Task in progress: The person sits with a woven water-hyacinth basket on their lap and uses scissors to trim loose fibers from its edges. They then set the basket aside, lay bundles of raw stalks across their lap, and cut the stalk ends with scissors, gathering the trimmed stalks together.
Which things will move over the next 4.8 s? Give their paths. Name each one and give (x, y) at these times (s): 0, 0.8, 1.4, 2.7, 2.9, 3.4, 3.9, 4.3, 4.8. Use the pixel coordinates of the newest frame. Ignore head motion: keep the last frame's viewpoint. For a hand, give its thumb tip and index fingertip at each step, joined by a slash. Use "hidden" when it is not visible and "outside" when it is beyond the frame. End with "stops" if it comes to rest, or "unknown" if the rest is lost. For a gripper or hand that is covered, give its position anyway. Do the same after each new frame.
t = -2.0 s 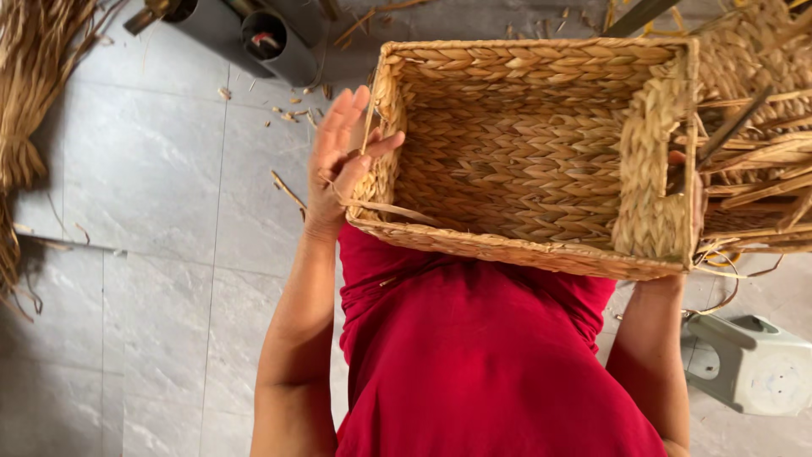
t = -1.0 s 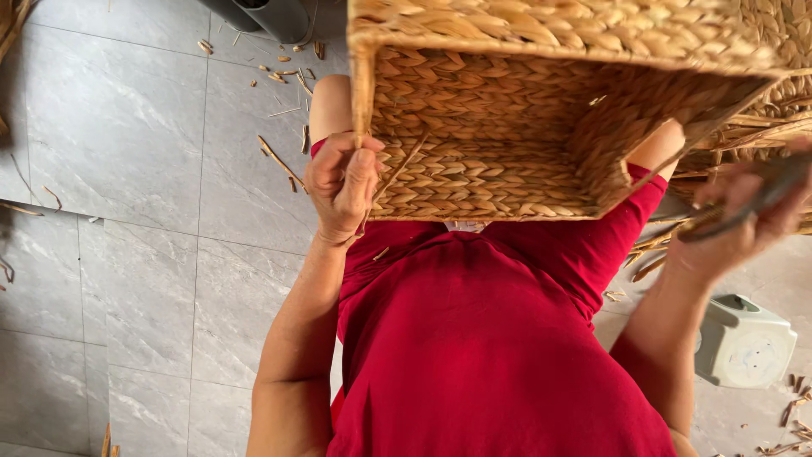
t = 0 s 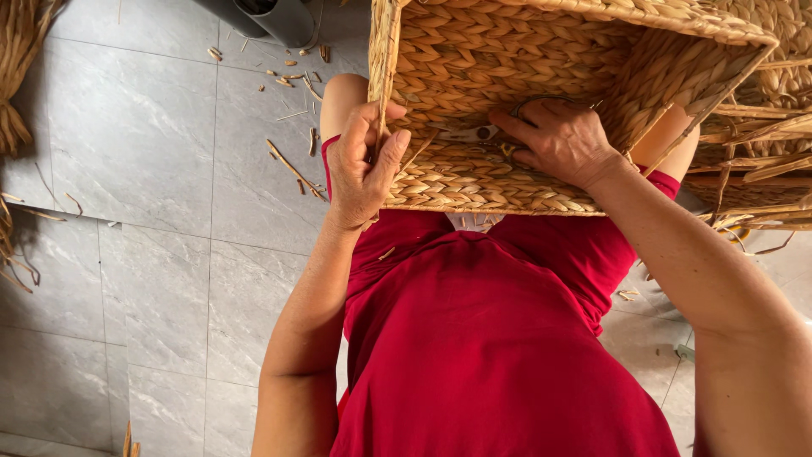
dark metal scissors: (488, 132) (515, 141) (502, 157) (487, 153) (488, 156) (486, 154) (483, 149) (480, 154) (477, 173)
short thin fiber strand: (416, 154) (417, 132) (419, 133) (412, 116) (412, 116) hidden hidden hidden hidden
left hand: (407, 131)/(398, 111) (406, 135)/(401, 94) (394, 132)/(392, 94) (390, 136)/(398, 87) (390, 139)/(398, 89) (395, 136)/(404, 90) (396, 138)/(401, 93) (403, 149)/(406, 94) (387, 172)/(386, 117)
right hand: (517, 159)/(494, 116) (519, 170)/(511, 128) (505, 186)/(495, 139) (489, 178)/(483, 138) (493, 183)/(488, 142) (486, 177)/(485, 140) (485, 167)/(481, 134) (483, 170)/(478, 138) (473, 197)/(469, 159)

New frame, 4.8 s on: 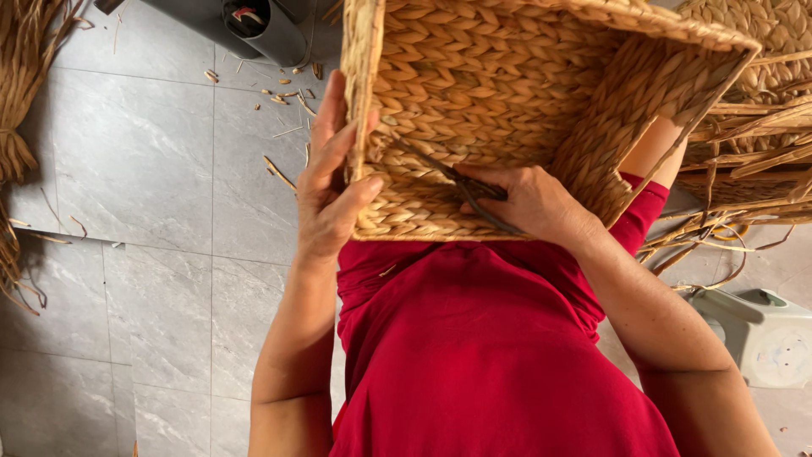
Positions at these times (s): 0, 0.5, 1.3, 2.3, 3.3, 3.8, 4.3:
rectangular woven water-hyacinth basket: (520, 117) (487, 123) (482, 126) (489, 124) (489, 125) (485, 125) (490, 131)
dark metal scissors: (462, 182) (442, 185) (457, 134) (437, 120) stops
left hand: (375, 183)/(371, 130) (342, 192)/(335, 131) (296, 132)/(336, 138) (307, 130)/(340, 124) (307, 135)/(341, 125) (307, 134)/(342, 127) (323, 156)/(343, 161)
right hand: (464, 205)/(459, 167) (451, 218)/(441, 173) (494, 177)/(482, 126) (394, 154)/(389, 143) (383, 156)/(390, 150) (372, 168)/(366, 154) (374, 179)/(362, 157)

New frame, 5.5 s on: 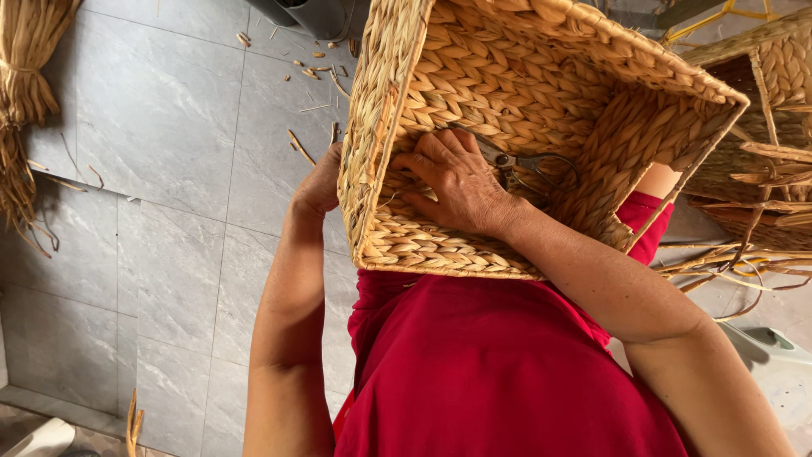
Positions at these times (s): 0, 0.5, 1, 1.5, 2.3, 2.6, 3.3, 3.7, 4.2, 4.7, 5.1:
rectangular woven water-hyacinth basket: (523, 137) (518, 135) (521, 134) (523, 134) (520, 135) (522, 132) (515, 132) (503, 106) (426, 196) (408, 186) (400, 191)
dark metal scissors: (513, 164) (513, 164) (513, 164) (513, 164) (513, 164) (520, 171) (556, 209) outside (792, 284) (469, 307) (382, 283)
long flat fiber strand: hidden hidden hidden hidden hidden hidden hidden hidden outside outside (250, 108)
left hand: (375, 162)/(384, 151) (377, 167)/(381, 138) (372, 156)/(380, 136) (346, 121)/(357, 123) (256, 68)/(251, 60) (360, 205)/(355, 130) (365, 211)/(386, 156) (384, 218)/(417, 200) (298, 202)/(300, 226) (238, 158)/(254, 125) (274, 152)/(243, 97)
right hand: (410, 200)/(396, 161) (406, 178)/(399, 162) (401, 168)/(407, 154) (420, 188)/(422, 178) (438, 158)/(431, 141) (543, 186)/(559, 169) (555, 230)/(561, 192) (776, 279)/(778, 237) (684, 251)/(702, 212) (487, 279)/(498, 230) (462, 226)/(466, 165)

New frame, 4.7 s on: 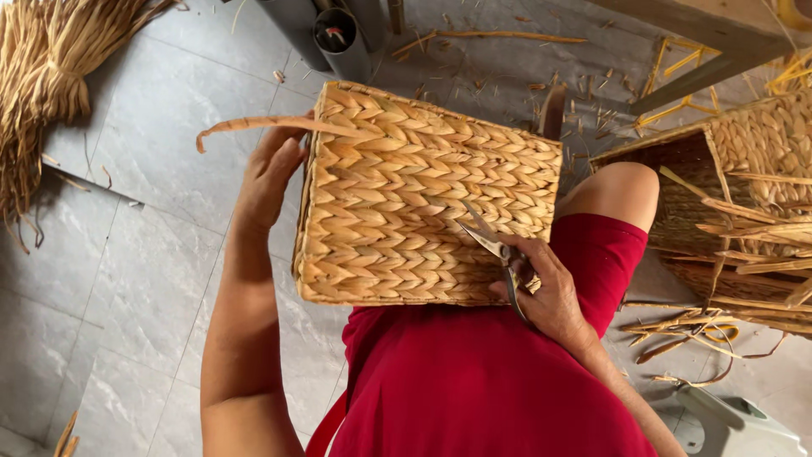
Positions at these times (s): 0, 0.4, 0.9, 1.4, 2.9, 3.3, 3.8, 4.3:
dark metal scissors: (505, 254) (471, 179) (451, 139) (429, 137) (417, 141) (417, 141) (412, 143) (601, 183)
long flat fiber strand: (279, 123) (322, 97) (346, 98) (261, 60) hidden hidden hidden hidden
left hand: (293, 144)/(308, 122) (338, 131)/(318, 88) (396, 99)/(405, 86) (309, 50)/(328, 44) (350, 115)/(348, 106) (348, 114)/(348, 107) (347, 117)/(348, 108) (317, 138)/(310, 116)
right hand: (494, 286)/(508, 239) (479, 227)/(491, 170) (458, 210)/(458, 143) (444, 209)/(440, 142) (441, 208)/(444, 142) (441, 208)/(443, 142) (438, 208)/(440, 142) (594, 180)/(614, 148)

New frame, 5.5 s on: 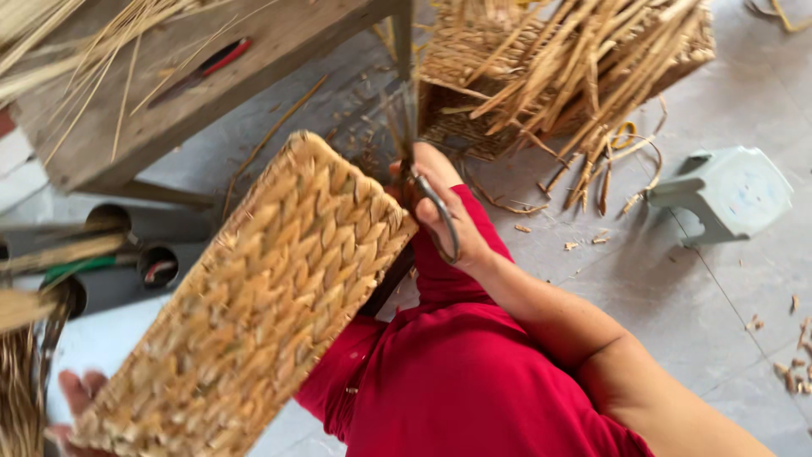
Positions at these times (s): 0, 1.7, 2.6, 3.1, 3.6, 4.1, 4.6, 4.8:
rectangular woven water-hyacinth basket: (247, 311) (747, 281) (664, 277) stops
dark metal scissors: (416, 184) hidden (597, 218) (343, 63) outside (323, 7) stops
left hand: outside/(31, 373) (535, 284)/(554, 267) (461, 260)/(471, 246) (357, 275)/(359, 261) (366, 261)/(368, 245) (373, 267)/(374, 251) (474, 210)/(478, 200) (505, 209)/(509, 199)
right hand: (426, 204)/(396, 168) outside (575, 215)/(593, 196) (344, 81)/(350, 46) (293, 10)/outside (626, 133)/(617, 127) (593, 180)/(598, 186) (583, 173)/(617, 186)

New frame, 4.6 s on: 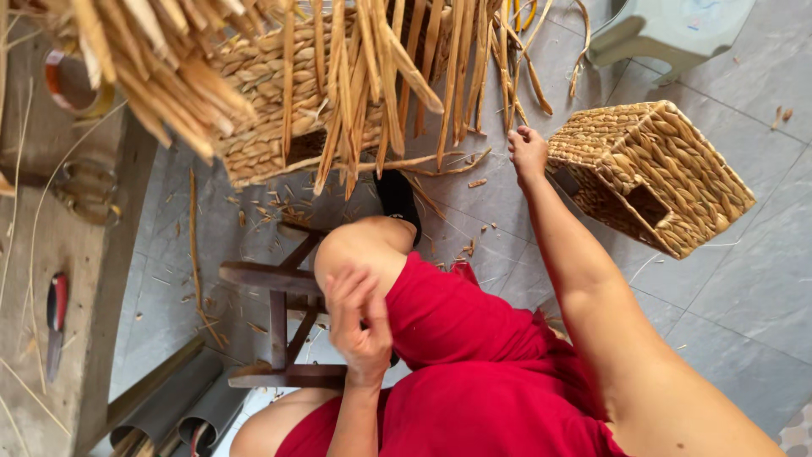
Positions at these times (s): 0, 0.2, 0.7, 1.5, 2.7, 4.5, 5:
yellow-handled scissors: (523, 13) (523, 13) (523, 13) (523, 13) hidden hidden outside
small bundle of dried stalks: (513, 70) (513, 70) (513, 70) (527, 67) (467, 388) outside outside
left hand: (376, 292)/(373, 279) (408, 265)/(406, 251) (430, 274)/(434, 259) (439, 279)/(446, 262) (437, 423)/(417, 363) outside outside
right hand: (504, 109)/(515, 104) (491, 99)/(538, 82) (485, 62)/(545, 40) (508, 69)/(512, 64) (459, 441)/(442, 424) unknown

